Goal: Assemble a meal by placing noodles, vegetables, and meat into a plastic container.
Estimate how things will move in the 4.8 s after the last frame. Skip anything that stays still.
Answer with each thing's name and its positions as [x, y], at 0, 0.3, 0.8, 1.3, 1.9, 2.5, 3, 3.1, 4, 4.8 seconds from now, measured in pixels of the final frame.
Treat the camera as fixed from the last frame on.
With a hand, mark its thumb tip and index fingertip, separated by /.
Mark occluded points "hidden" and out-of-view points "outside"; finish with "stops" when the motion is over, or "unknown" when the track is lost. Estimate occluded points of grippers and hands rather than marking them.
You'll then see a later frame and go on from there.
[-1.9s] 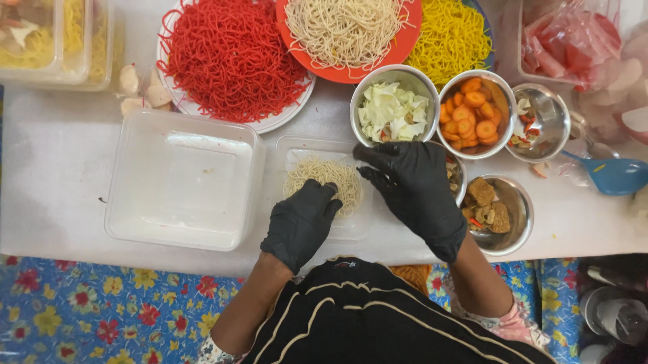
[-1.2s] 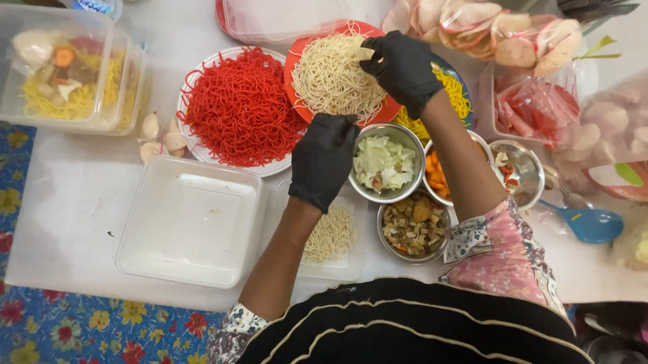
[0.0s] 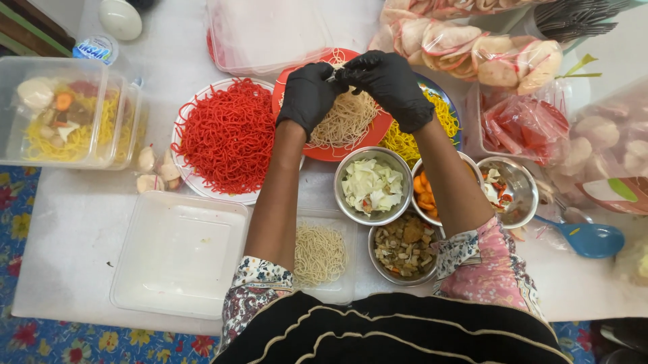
small bunch of pale noodles: [337, 74] [340, 72] [344, 76] [338, 66] [328, 42] [330, 62] [317, 211] [325, 244] hidden hidden
left hand: [346, 85]/[335, 91] [335, 80]/[324, 66] [340, 85]/[334, 75] [338, 65]/[335, 68] [334, 43]/[330, 36] [341, 65]/[339, 59] [336, 214]/[333, 208] [315, 244]/[335, 240] [297, 234]/[297, 218] [309, 231]/[305, 212]
right hand: [342, 74]/[342, 74] [354, 77]/[354, 76] [348, 92]/[352, 71] [335, 89]/[336, 92] [336, 88]/[337, 82] [359, 86]/[364, 70] [380, 162]/[376, 153] [377, 202]/[375, 188] [334, 251]/[337, 249] [324, 252]/[335, 245]

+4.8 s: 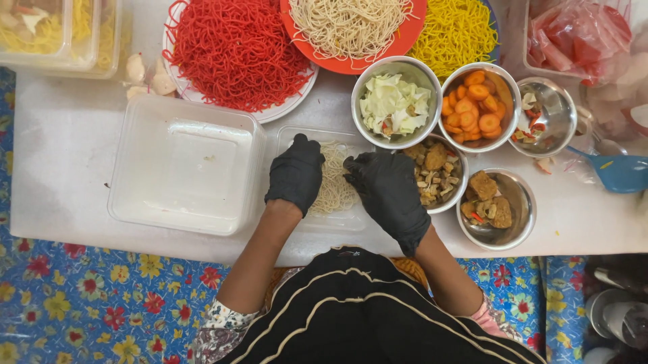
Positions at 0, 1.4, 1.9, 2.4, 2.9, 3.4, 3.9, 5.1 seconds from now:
left hand: [321, 162]/[316, 142] [307, 176]/[308, 145] [320, 169]/[316, 139] [307, 178]/[318, 143] [299, 194]/[305, 163] [302, 197]/[304, 170] [328, 177]/[327, 152] [324, 190]/[321, 173]
right hand: [345, 169]/[357, 164] [335, 177]/[355, 164] [352, 183]/[351, 164] [353, 184]/[350, 168] [354, 184]/[350, 175] [355, 183]/[351, 177] [352, 187]/[351, 178] [348, 190]/[344, 177]

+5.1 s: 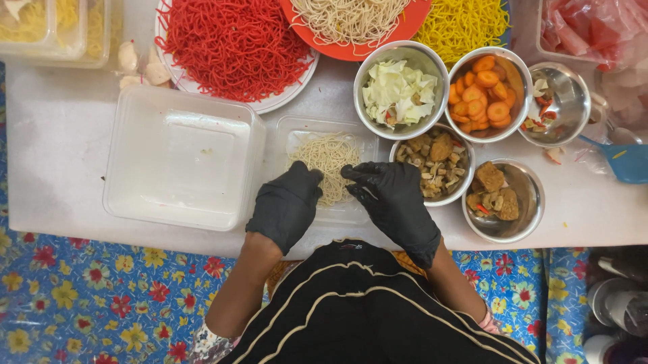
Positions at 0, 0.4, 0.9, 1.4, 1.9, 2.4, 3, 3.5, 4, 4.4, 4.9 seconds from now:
left hand: [323, 185]/[320, 167] [321, 177]/[322, 155] [317, 182]/[319, 161] [326, 179]/[325, 165] [326, 174]/[325, 162] [328, 171]/[328, 159] [337, 178]/[337, 166] [335, 178]/[335, 166] [320, 167]/[324, 154] [325, 170]/[327, 157] [319, 170]/[321, 159]
right hand: [348, 184]/[344, 171] [353, 185]/[345, 171] [361, 177]/[357, 166] [358, 177]/[359, 162] [462, 147]/[472, 142] [471, 166]/[483, 144] [474, 175]/[475, 163] [460, 178]/[472, 167] [500, 122]/[505, 118] [513, 106]/[512, 92] [486, 86]/[498, 66]

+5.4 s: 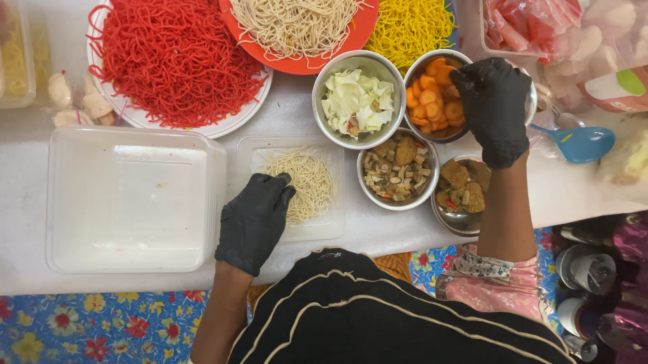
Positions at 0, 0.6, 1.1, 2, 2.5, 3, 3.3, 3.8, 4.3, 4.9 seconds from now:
round carrot slice: hidden hidden hidden [316, 182] [296, 174] [298, 174] stops
left hand: [288, 191]/[286, 177] [288, 190]/[286, 176] [297, 184]/[298, 168] [308, 185]/[305, 179] [295, 171]/[294, 159] [291, 170]/[291, 157] [298, 182]/[294, 167] [309, 163]/[304, 148] [287, 172]/[285, 155] [341, 189]/[342, 175]
right hand: [455, 75]/[461, 76] [441, 105]/[435, 73] [440, 102]/[449, 93] [321, 179]/[323, 170] [342, 161]/[343, 150] [352, 166]/[352, 161] [353, 176]/[354, 168] [396, 117]/[404, 130] [388, 97]/[402, 86] [421, 182]/[427, 171]

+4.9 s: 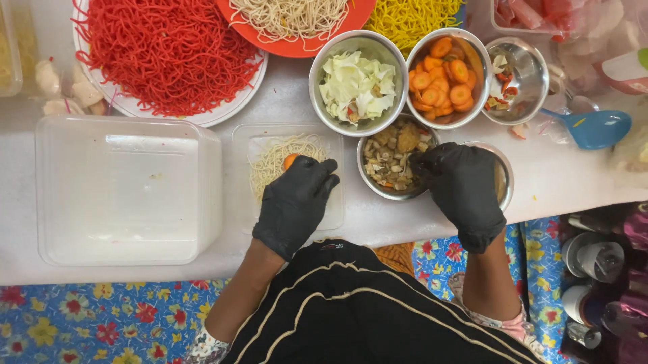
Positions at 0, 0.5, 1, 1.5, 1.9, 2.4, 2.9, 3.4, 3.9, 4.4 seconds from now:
steel bowl of carrot slices: [448, 79] [448, 79] [448, 79] [448, 79] [448, 79] [448, 79] [444, 91] [449, 98] stops
steel bowl of chopped meat: [399, 157] [399, 157] [399, 157] [399, 156] [398, 158] [389, 163] stops
left hand: [334, 178]/[335, 163] [378, 180]/[375, 176] [380, 181]/[376, 177] [381, 183]/[377, 178] [383, 177]/[379, 172] [370, 191]/[367, 186] [354, 192]/[351, 186] [351, 192]/[348, 186] [349, 192]/[347, 185] [371, 172]/[368, 165]
right hand: [419, 169]/[424, 158] [431, 164]/[438, 157] [414, 167]/[426, 164] [410, 167]/[419, 161] [407, 165]/[420, 162] [403, 170]/[409, 168] [478, 117]/[494, 109] [469, 110]/[485, 103] [480, 117]/[491, 112] [430, 166]/[437, 157]

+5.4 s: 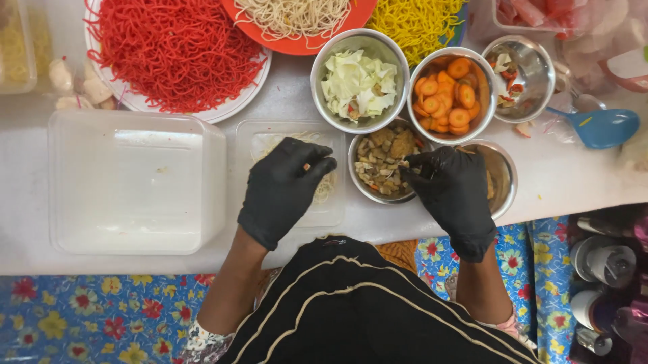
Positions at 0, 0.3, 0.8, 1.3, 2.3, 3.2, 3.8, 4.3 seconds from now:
small brown meat piece: [405, 168] [320, 179] [288, 181] [295, 180] [291, 181] [291, 181] [291, 181] hidden
small brown meat piece: hidden hidden hidden hidden hidden [399, 174] [328, 180] [273, 177]
left hand: [333, 162]/[328, 155] [293, 170]/[289, 165] [286, 181]/[278, 165] [298, 197]/[287, 170] [286, 180]/[280, 173] [292, 179]/[288, 174] [272, 177]/[272, 159] [271, 183]/[269, 162]
right hand: [402, 166]/[410, 166] [323, 183]/[329, 177] [287, 187]/[295, 173] [299, 177]/[315, 166] [311, 183]/[318, 177] [409, 173]/[414, 159] [330, 180]/[333, 175] [277, 175]/[277, 161]

